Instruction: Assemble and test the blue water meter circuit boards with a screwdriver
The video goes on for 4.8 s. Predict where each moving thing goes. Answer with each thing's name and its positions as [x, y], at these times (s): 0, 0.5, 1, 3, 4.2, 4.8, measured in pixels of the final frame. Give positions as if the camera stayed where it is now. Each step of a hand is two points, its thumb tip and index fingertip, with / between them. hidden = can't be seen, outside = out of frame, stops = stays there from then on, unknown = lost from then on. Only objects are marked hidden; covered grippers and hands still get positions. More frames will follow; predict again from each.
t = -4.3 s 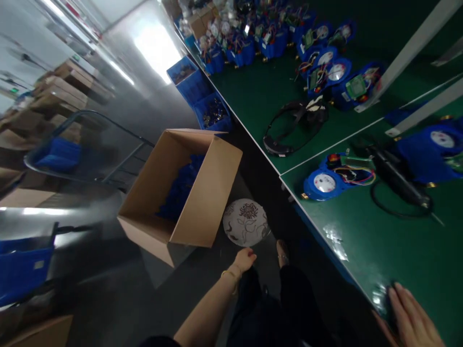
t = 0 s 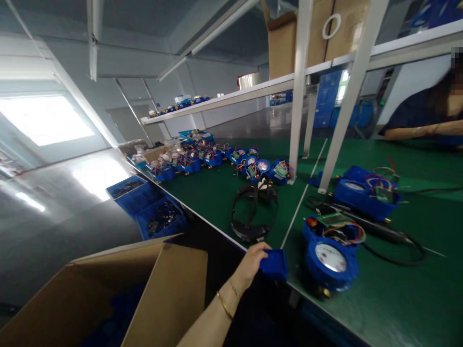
blue plastic board holder: [273, 265] [274, 267] outside [366, 280] [356, 220] [380, 218]
green circuit board with LCD: [334, 221] [334, 221] [334, 221] [334, 221] [403, 235] [387, 235]
left hand: [268, 254]/[272, 254] [270, 251]/[269, 253] [299, 321]/[306, 323] [355, 273]/[352, 282] [357, 217]/[345, 199] [374, 223]/[371, 209]

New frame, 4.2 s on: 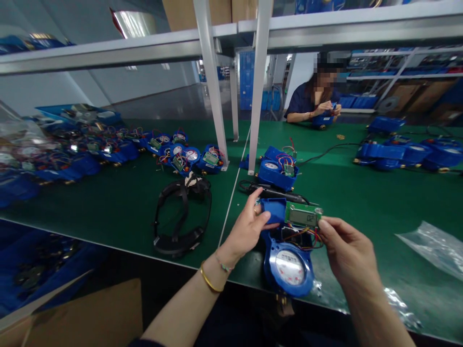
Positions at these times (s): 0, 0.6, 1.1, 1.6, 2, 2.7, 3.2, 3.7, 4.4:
blue plastic board holder: [273, 212] [289, 206] [289, 205] [293, 206] [293, 208] [305, 226] [311, 228] [303, 230] [294, 227]
green circuit board with LCD: [302, 215] [294, 219] [292, 216] [293, 218] [293, 218] [307, 238] [312, 234] [304, 236] [296, 234]
left hand: [274, 212]/[265, 191] [285, 215]/[282, 198] [291, 219]/[282, 197] [292, 224]/[285, 195] [287, 224]/[290, 198] [283, 252]/[276, 217] [290, 239]/[292, 230] [285, 238]/[286, 242] [280, 245]/[272, 223]
right hand: [319, 221]/[316, 221] [308, 220]/[307, 221] [307, 219]/[310, 232] [297, 221]/[298, 224] [295, 223]/[295, 223] [314, 236]/[318, 232] [317, 232]/[324, 227] [308, 233]/[316, 237] [293, 230]/[306, 240]

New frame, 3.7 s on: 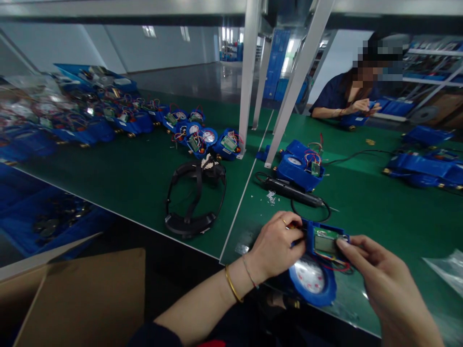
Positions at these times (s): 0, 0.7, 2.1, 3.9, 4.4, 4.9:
blue plastic board holder: [326, 234] [315, 229] [317, 224] stops
green circuit board with LCD: [327, 241] [316, 236] [317, 231] stops
blue water meter with white dial: [311, 271] [307, 266] [324, 259] stops
black electric screwdriver: [292, 192] [292, 192] [292, 192] hidden hidden [392, 189]
left hand: [305, 240]/[306, 244] [301, 247]/[295, 222] [258, 188]/[255, 188] unknown
right hand: [336, 240]/[340, 244] [319, 233]/[327, 245] [375, 246]/[360, 248] unknown

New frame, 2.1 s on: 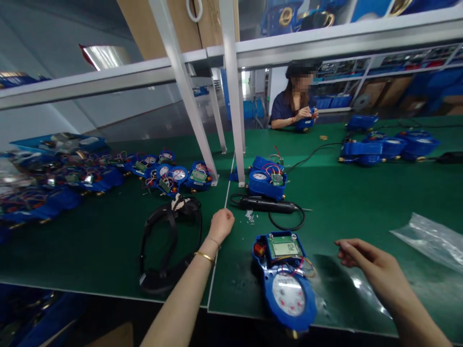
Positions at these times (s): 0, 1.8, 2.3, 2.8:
black electric screwdriver: [268, 204] hidden hidden [332, 185]

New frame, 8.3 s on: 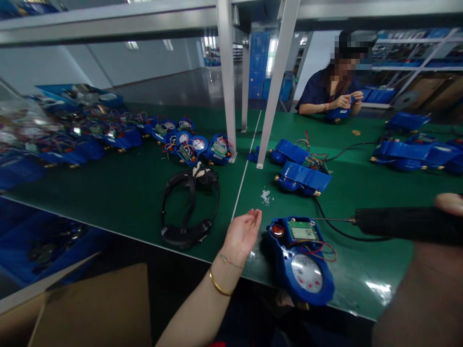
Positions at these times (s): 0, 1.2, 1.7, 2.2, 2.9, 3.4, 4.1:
black electric screwdriver: hidden hidden hidden [390, 189] [386, 161] [379, 155] [369, 147]
left hand: [253, 216]/[252, 209] [267, 229]/[260, 229] [270, 228]/[266, 233] [297, 244]/[279, 209] [302, 244]/[290, 215] [200, 168]/[206, 165] [293, 248]/[282, 213]

